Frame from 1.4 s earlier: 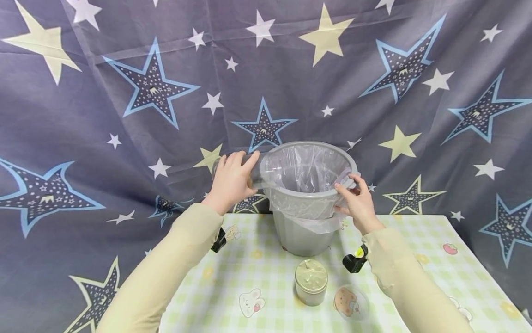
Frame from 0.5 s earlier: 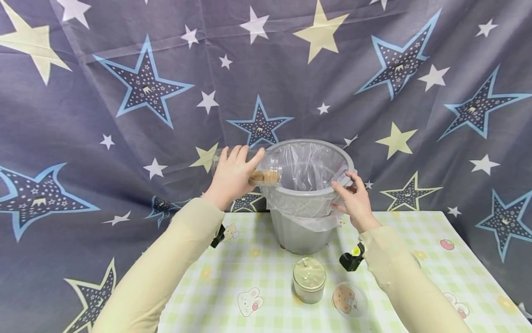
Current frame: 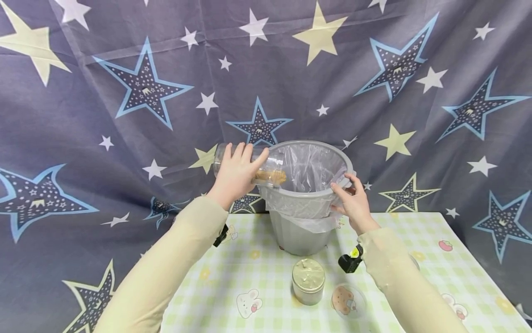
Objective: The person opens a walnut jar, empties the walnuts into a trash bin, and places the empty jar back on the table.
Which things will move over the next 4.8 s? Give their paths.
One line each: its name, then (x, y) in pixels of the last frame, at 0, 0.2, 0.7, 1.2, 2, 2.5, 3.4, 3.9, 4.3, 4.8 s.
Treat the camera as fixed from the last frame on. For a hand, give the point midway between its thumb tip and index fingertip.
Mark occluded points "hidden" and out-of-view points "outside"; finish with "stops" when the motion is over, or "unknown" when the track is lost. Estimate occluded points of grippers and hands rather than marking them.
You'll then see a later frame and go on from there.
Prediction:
tall clear plastic jar: (250, 166) (248, 166) (254, 165) (252, 159) (252, 161) (252, 162) (260, 153) (253, 164) (247, 168) (239, 177)

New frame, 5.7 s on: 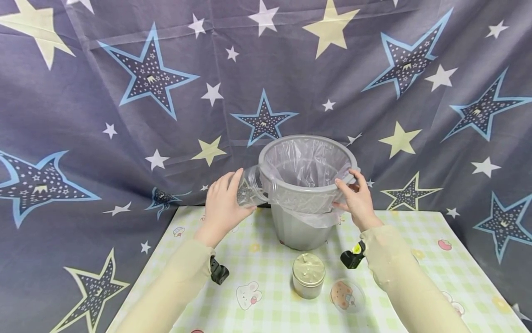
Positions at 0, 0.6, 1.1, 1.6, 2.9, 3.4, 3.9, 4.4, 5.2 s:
tall clear plastic jar: (240, 191) (243, 213) (240, 230) (239, 237) (238, 246) (232, 248) (225, 252) stops
left hand: (243, 189) (238, 213) (233, 230) (231, 236) (231, 241) (225, 245) (217, 248) (217, 248) (210, 248)

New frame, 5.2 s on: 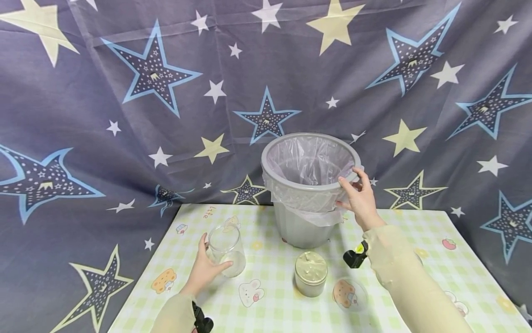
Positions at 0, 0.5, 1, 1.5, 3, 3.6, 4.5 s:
left hand: (212, 245) (211, 241) (216, 232) (243, 234) (293, 258) (301, 264) (303, 264)

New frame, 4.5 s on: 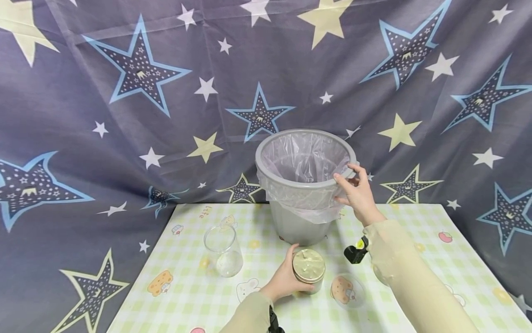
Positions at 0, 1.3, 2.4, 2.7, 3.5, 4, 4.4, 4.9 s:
walnut jar with gold lid: (308, 271) (303, 271) (281, 261) (280, 260) (281, 261) (286, 266) stops
left hand: (299, 262) (298, 265) (277, 255) (275, 254) (277, 259) (281, 264) (281, 265) (285, 268)
right hand: (335, 169) (335, 169) (337, 169) (342, 175) (292, 239) (279, 251) (277, 255) (280, 257)

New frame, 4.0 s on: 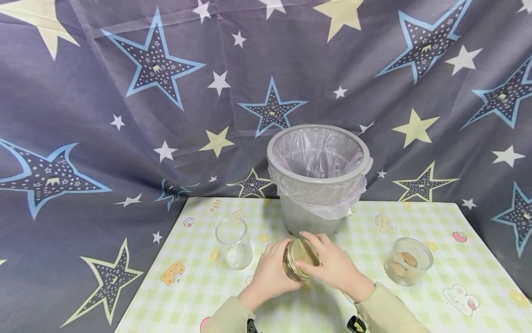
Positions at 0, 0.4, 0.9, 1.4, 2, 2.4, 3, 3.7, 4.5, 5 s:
walnut jar with gold lid: (298, 261) (298, 262) (299, 264) (299, 262) (298, 261) (297, 262) (301, 272) (301, 255) (299, 263) (298, 260)
left hand: (292, 259) (292, 260) (296, 263) (295, 260) (291, 259) (292, 260) (306, 268) (296, 253) (298, 260) (293, 260)

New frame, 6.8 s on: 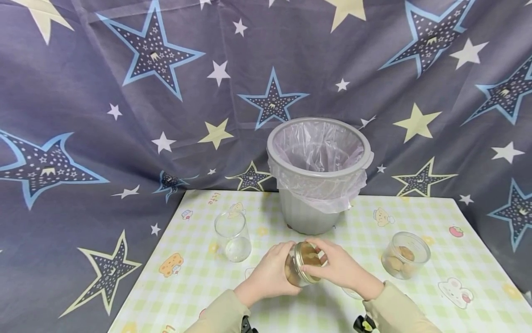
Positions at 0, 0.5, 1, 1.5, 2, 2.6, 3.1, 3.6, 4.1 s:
walnut jar with gold lid: (301, 265) (300, 268) (299, 270) (301, 268) (300, 270) (300, 274) (301, 270) (300, 274) (299, 278)
left hand: (292, 264) (292, 267) (295, 271) (292, 267) (292, 269) (294, 273) (293, 269) (294, 273) (296, 278)
right hand: (295, 252) (295, 263) (296, 262) (293, 255) (294, 264) (295, 270) (293, 260) (293, 272) (293, 274)

